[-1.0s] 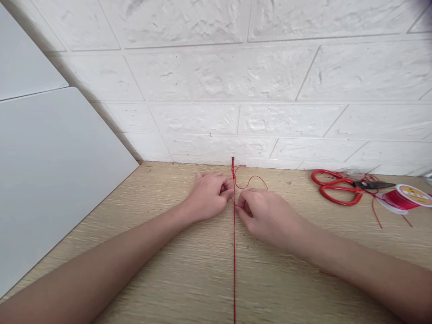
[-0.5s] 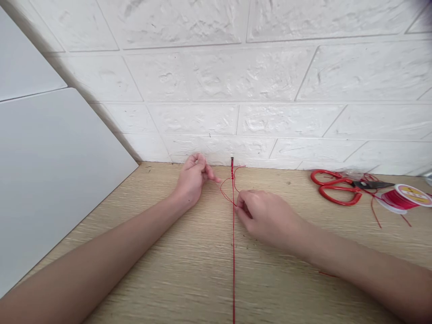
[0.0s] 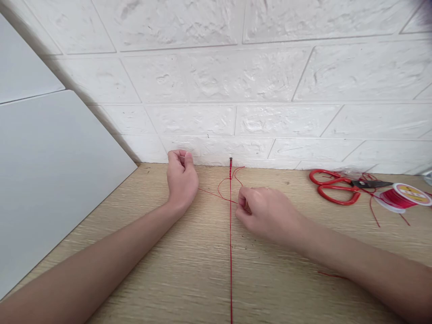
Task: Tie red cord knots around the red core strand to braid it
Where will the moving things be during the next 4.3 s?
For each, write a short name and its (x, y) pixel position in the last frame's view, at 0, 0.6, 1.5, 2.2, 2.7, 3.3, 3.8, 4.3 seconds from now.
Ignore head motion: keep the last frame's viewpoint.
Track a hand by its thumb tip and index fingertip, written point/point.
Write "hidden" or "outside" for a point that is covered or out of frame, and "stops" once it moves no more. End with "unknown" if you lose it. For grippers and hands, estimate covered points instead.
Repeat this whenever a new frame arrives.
left hand: (190, 155)/(189, 156) (223, 196)/(227, 184) (218, 190)/(218, 183) (197, 166)/(195, 170) (212, 181)/(208, 184) (210, 177)/(207, 180) (209, 174)/(207, 170) (207, 177)/(205, 180)
right hand: (242, 206)/(247, 211) (237, 209)/(239, 209) (236, 206)/(238, 206) (236, 201)/(237, 201) (235, 199)/(238, 200) (235, 199)/(238, 201) (235, 197)/(239, 199) (238, 198)/(240, 200)

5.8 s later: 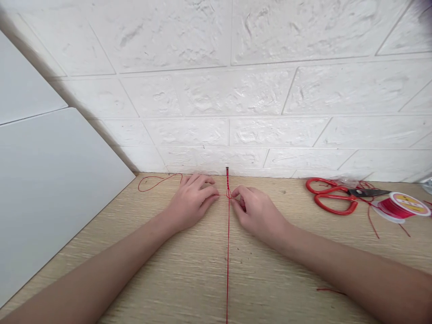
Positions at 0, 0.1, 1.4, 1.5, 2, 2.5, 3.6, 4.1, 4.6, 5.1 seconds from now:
left hand: (216, 197)/(218, 198) (214, 194)/(215, 196) (221, 194)/(226, 184) (222, 194)/(225, 188) (221, 192)/(219, 196) (222, 192)/(218, 200) (223, 194)/(217, 204) stops
right hand: (235, 201)/(233, 202) (236, 200)/(235, 204) (233, 197)/(229, 189) (232, 195)/(231, 191) (231, 192)/(233, 197) (231, 192)/(233, 198) (230, 194)/(236, 202) stops

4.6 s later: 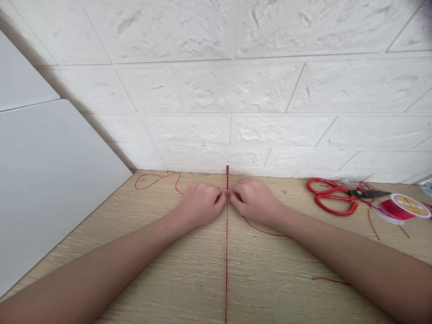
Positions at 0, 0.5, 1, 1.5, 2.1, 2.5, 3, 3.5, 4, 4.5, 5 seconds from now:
left hand: (225, 193)/(216, 205) (225, 193)/(216, 205) (224, 194)/(216, 205) (224, 195)/(216, 205) (223, 196)/(218, 205) (224, 196)/(217, 205) (225, 195)/(216, 206) (225, 195)/(218, 207) (225, 195)/(216, 208) (218, 198)/(213, 205) (228, 216)/(221, 223)
right hand: (231, 194)/(238, 202) (232, 193)/(238, 200) (232, 193)/(240, 200) (233, 194)/(235, 194) (234, 192)/(229, 194) (235, 189)/(227, 185) (238, 184)/(231, 183) (261, 165)/(268, 188) (308, 279)/(343, 311) (240, 184)/(243, 194) (231, 198)/(246, 216)

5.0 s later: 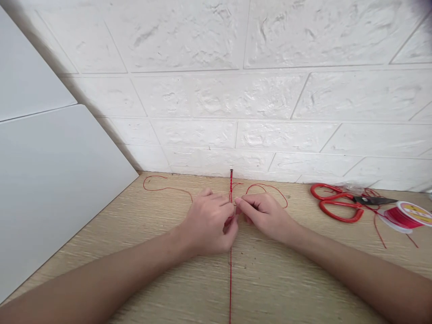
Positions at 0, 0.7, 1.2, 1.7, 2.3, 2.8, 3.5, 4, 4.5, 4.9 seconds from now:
thin red knotting cord: (231, 193) (233, 195) (233, 198) (233, 203) stops
left hand: (233, 218)/(226, 225) (229, 209)/(243, 195) (228, 200)/(231, 198) (229, 199)/(223, 209) (229, 200)/(224, 209) (227, 195)/(220, 208) (226, 193)/(220, 205) (225, 193)/(221, 205) (227, 206)/(227, 207) (227, 206)/(227, 210)
right hand: (236, 201)/(250, 219) (245, 223)/(245, 220) (261, 184)/(264, 191) unknown

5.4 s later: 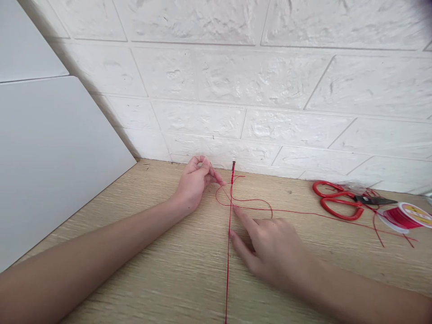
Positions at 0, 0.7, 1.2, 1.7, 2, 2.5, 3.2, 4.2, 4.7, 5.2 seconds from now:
thin red knotting cord: (232, 196) (231, 193) (231, 191) (230, 189) (230, 187) (232, 185) stops
left hand: (211, 160)/(209, 166) (207, 170)/(201, 149) (214, 193)/(228, 179) (198, 178)/(207, 171) (213, 188)/(211, 190) (213, 182)/(211, 179) (212, 182)/(209, 180) (215, 188)/(210, 192) (217, 191)/(212, 196) (203, 187)/(202, 195)

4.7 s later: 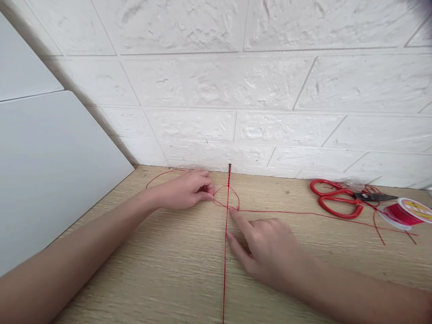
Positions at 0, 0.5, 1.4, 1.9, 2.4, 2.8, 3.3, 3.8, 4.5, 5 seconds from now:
left hand: (213, 195)/(209, 200) (199, 191)/(199, 200) unknown
right hand: (234, 236)/(232, 212) (233, 236)/(232, 214) (234, 236)/(232, 213) (233, 235)/(232, 213) (237, 227)/(235, 210) (245, 208)/(244, 213) (244, 205)/(245, 210) (244, 200)/(245, 204) (246, 196)/(247, 200) (252, 194)/(248, 185)

